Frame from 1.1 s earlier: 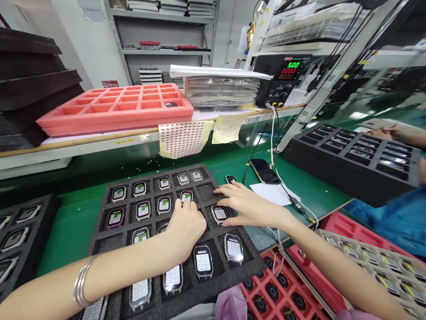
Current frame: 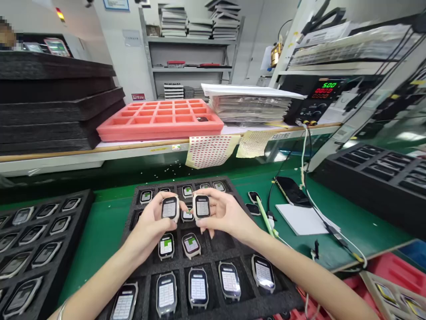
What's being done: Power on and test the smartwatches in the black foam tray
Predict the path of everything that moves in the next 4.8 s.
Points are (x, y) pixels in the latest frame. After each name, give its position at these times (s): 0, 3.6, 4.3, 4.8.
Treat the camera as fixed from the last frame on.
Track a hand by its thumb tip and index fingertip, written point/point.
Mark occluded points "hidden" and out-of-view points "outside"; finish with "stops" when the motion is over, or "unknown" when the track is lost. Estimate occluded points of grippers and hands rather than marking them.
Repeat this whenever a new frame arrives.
silver square smartwatch body: (170, 209) (133, 225) (172, 221) (170, 222)
silver square smartwatch body: (202, 207) (194, 218) (198, 218) (201, 219)
left hand: (181, 220)/(179, 198) (150, 229)/(149, 194) (178, 221)/(179, 197) (182, 229)/(178, 198)
right hand: (199, 225)/(196, 195) (200, 233)/(189, 199) (201, 228)/(192, 199) (204, 218)/(194, 202)

